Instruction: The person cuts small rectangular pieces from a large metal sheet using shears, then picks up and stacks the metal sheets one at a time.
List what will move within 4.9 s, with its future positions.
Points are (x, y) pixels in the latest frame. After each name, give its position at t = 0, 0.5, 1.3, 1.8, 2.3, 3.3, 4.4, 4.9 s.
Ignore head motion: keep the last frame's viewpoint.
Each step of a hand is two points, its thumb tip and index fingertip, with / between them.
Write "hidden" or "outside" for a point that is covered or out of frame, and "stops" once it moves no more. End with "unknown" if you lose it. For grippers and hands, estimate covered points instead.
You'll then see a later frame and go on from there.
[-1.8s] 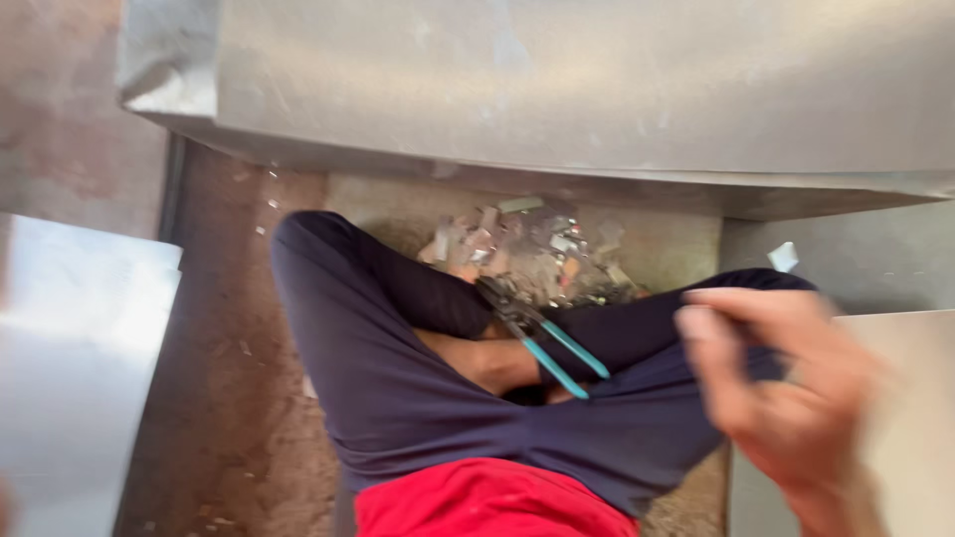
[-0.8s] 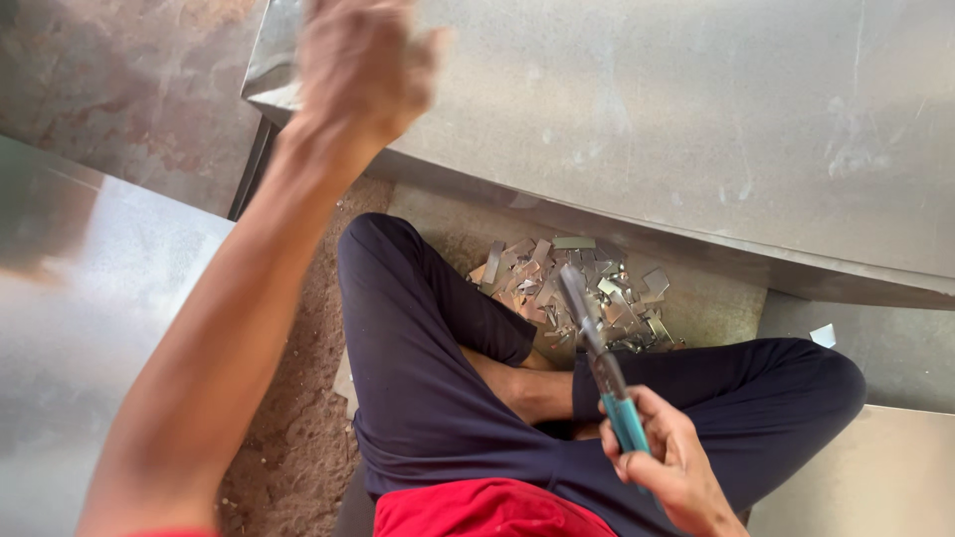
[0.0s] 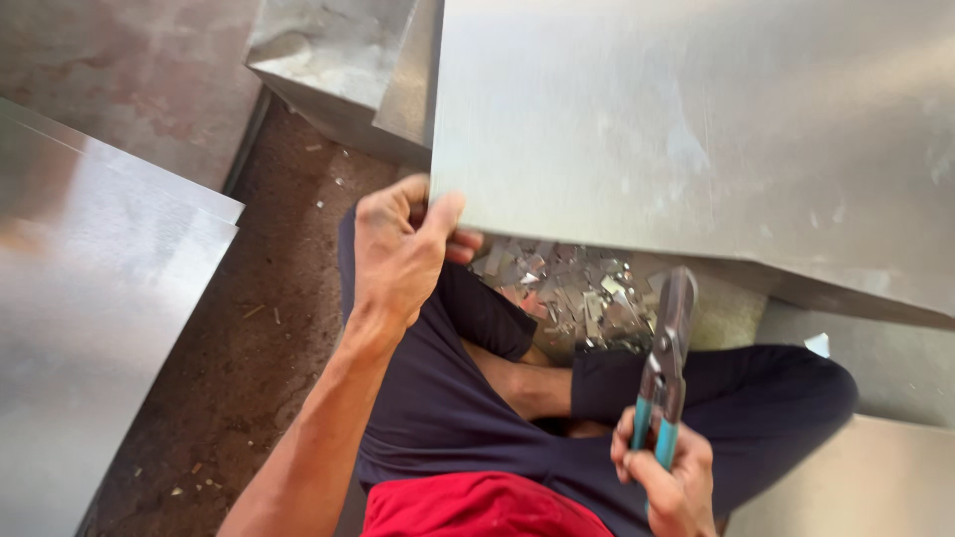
teal-handled metal shears: (662, 376) (551, 380) (529, 332) (535, 337) (607, 366) (659, 413) (795, 448) (691, 454)
large galvanized metal sheet: (694, 127) (652, 146) (614, 174) (609, 174) (529, 173) (531, 229) (497, 188) (535, 187)
left hand: (459, 204)/(469, 213) (479, 258)/(489, 256) (479, 264)/(489, 263) (487, 161)/(472, 223) (496, 215)/(508, 261) (654, 352)/(655, 345) (768, 341)/(762, 353) (320, 197)/(359, 186)
right hand: (633, 454)/(622, 431) (579, 483)/(545, 418) (553, 430)/(534, 388) (550, 430)/(543, 422) (629, 465)/(600, 448) (604, 490)/(594, 457) (727, 529)/(719, 500) (656, 528)/(647, 514)

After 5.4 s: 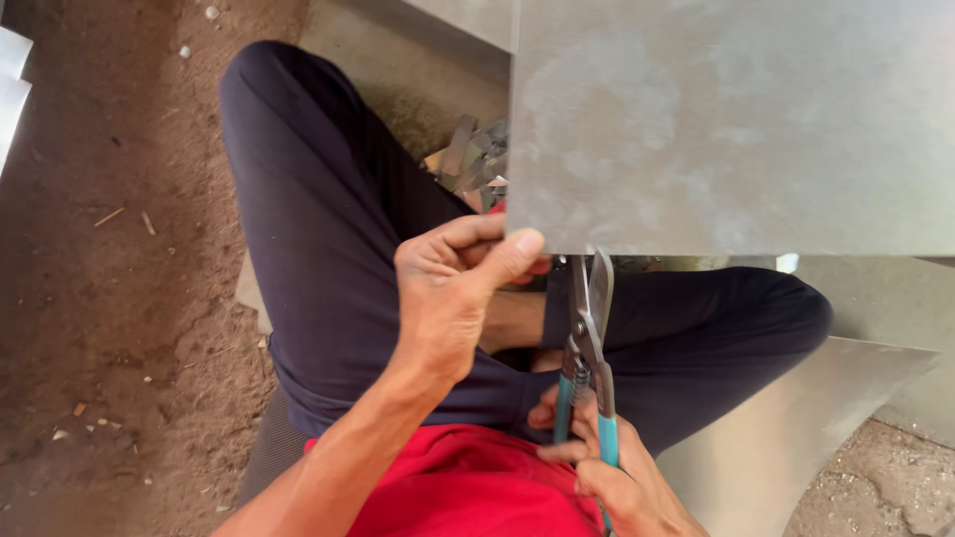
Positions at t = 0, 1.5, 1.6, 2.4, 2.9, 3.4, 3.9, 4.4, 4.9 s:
teal-handled metal shears: (588, 358) (663, 351) (675, 345) (697, 319) (719, 317) (697, 329) (613, 316) (493, 292) (490, 288)
large galvanized metal sheet: (731, 127) (596, 66) (548, 58) (579, 114) (559, 78) (512, 57) (625, 18) (551, 51) (522, 62)
left hand: (525, 241)/(526, 227) (614, 169)/(627, 208) (677, 191)/(674, 222) (726, 241)/(721, 233) (759, 203)/(743, 214) (322, 102)/(348, 70) (557, 140)/(548, 132) (385, 229)/(394, 221) (371, 237)/(381, 228)
right hand: (588, 468)/(551, 393) (662, 436)/(618, 384) (638, 429)/(620, 365) (655, 387)/(641, 351) (700, 371)/(711, 350) (671, 384)/(665, 383) (605, 403)/(591, 384) (517, 403)/(472, 333) (512, 382)/(497, 369)

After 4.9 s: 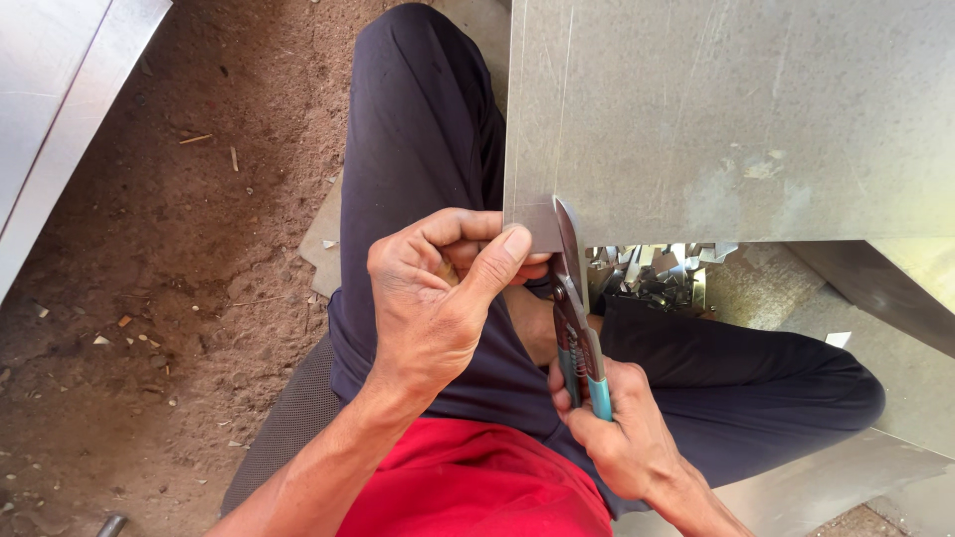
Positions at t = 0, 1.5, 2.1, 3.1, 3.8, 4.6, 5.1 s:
teal-handled metal shears: (577, 313) (707, 430) (740, 471) (646, 357) (655, 348) (725, 433) (733, 399)
large galvanized metal sheet: (731, 119) (794, 223) (742, 166) (948, 216) (915, 197) (802, 148) (774, 189)
left hand: (513, 242)/(518, 234) (785, 377)/(777, 366) (851, 367)/(831, 365) (658, 250)/(652, 241) (667, 254)/(660, 248) (805, 316)/(793, 317) (802, 333)/(794, 322)
right hand: (579, 412)/(564, 393) (666, 497)/(656, 459) (678, 499)/(672, 492) (615, 467)/(585, 386) (622, 438)/(613, 422) (663, 486)/(656, 418) (672, 454)/(671, 393)

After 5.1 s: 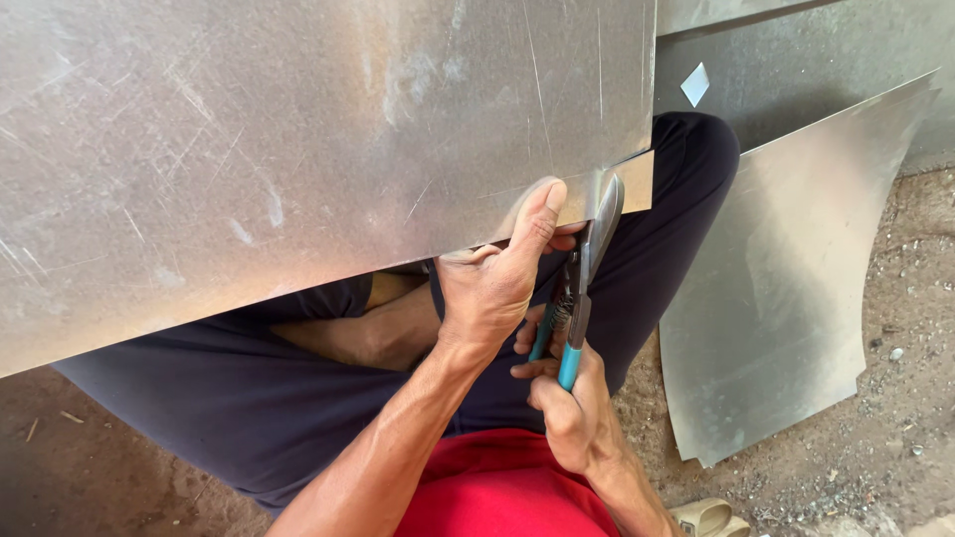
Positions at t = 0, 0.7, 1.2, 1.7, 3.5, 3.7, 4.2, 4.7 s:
teal-handled metal shears: (582, 286) (590, 298) (532, 375) (532, 375) (532, 375) (532, 375) (537, 363) (420, 329)
large galvanized metal sheet: (321, 149) (250, 134) (106, 112) (473, 92) (741, 366) (791, 295) stops
large galvanized metal sheet: (716, 12) (716, 12) (716, 12) (716, 12) (716, 12) (716, 12) outside outside
left hand: (552, 202)/(554, 186) (558, 178)/(556, 176) (393, 232)/(403, 211) (423, 260)/(412, 301) (565, 451)/(559, 413) (534, 384)/(509, 335) outside (239, 238)/(254, 217)
right hand: (541, 390)/(525, 323) (593, 351)/(596, 331) (619, 150)/(612, 130) (759, 350)/(760, 346) (778, 245)/(777, 233) (637, 310)/(654, 299) (563, 360)/(567, 345) (514, 389)/(484, 346)

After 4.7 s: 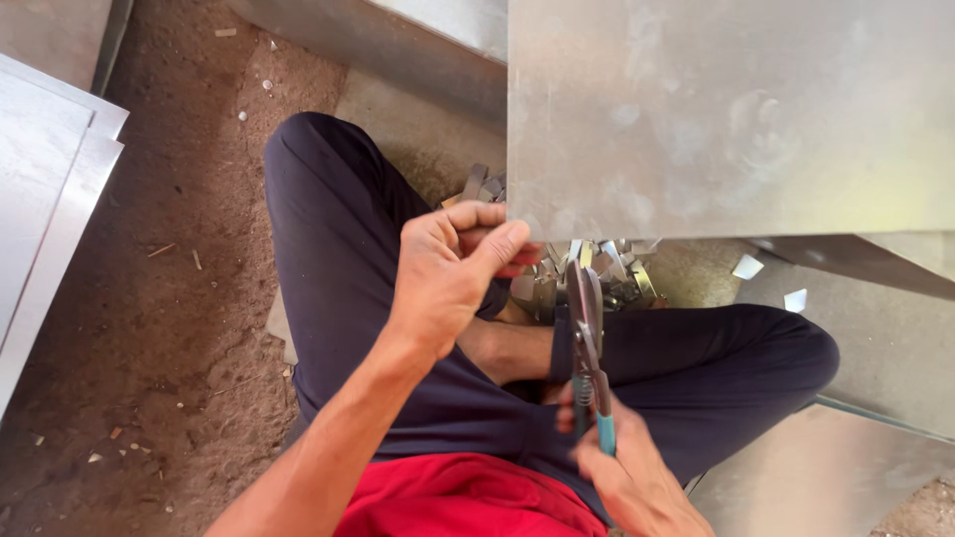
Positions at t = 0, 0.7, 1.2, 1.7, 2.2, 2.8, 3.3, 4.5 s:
teal-handled metal shears: (588, 358) (571, 300) (589, 314) (718, 412) (717, 376) (740, 398) (709, 393) (554, 318)
large galvanized metal sheet: (731, 119) (679, 127) (714, 126) (577, 146) (569, 183) (584, 168) (529, 128) (651, 159)
left hand: (513, 232)/(517, 224) (529, 237)/(535, 231) (567, 101)/(536, 175) (669, 289)/(670, 307) (681, 313)/(680, 310) (711, 293)/(699, 294) (668, 299)/(662, 295) (517, 249)/(524, 247)
right hand: (584, 452)/(565, 405) (582, 429)/(563, 371) (584, 420)/(579, 416) (627, 508)/(613, 428) (631, 483)/(611, 411) (672, 465)/(676, 448) (661, 462)/(656, 449) (572, 454)/(552, 403)

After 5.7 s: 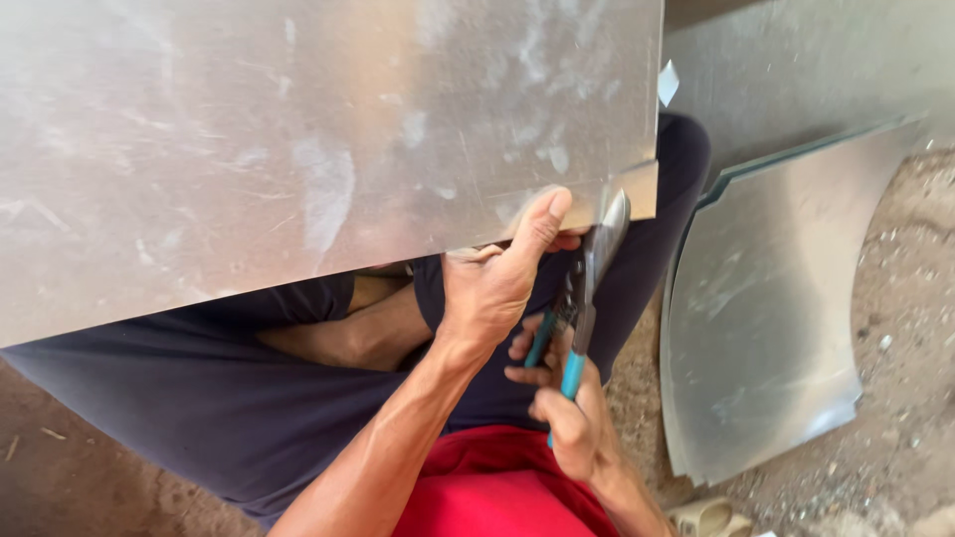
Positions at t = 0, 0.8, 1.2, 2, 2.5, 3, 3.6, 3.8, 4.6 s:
teal-handled metal shears: (582, 306) (624, 292) (644, 283) (445, 311) (373, 316) (387, 306) (558, 325) (589, 335) (583, 289)
large galvanized metal sheet: (328, 142) (341, 150) (250, 152) (228, 73) (198, 140) (206, 145) (233, 143) (286, 151) (348, 137)
left hand: (561, 211)/(565, 198) (562, 189)/(566, 179) (586, 217)/(587, 200) (181, 255)/(192, 233) (181, 308)/(195, 296) (184, 314)/(200, 305) (389, 241)/(429, 259) (500, 220)/(516, 216) (548, 214)/(552, 198)
right hand: (551, 399)/(531, 329) (619, 354)/(619, 347) (612, 357)/(609, 354) (476, 399)/(450, 373) (407, 433)/(374, 368) (423, 401)/(410, 393) (560, 426)/(528, 360) (563, 433)/(536, 364) (554, 381)/(547, 375)

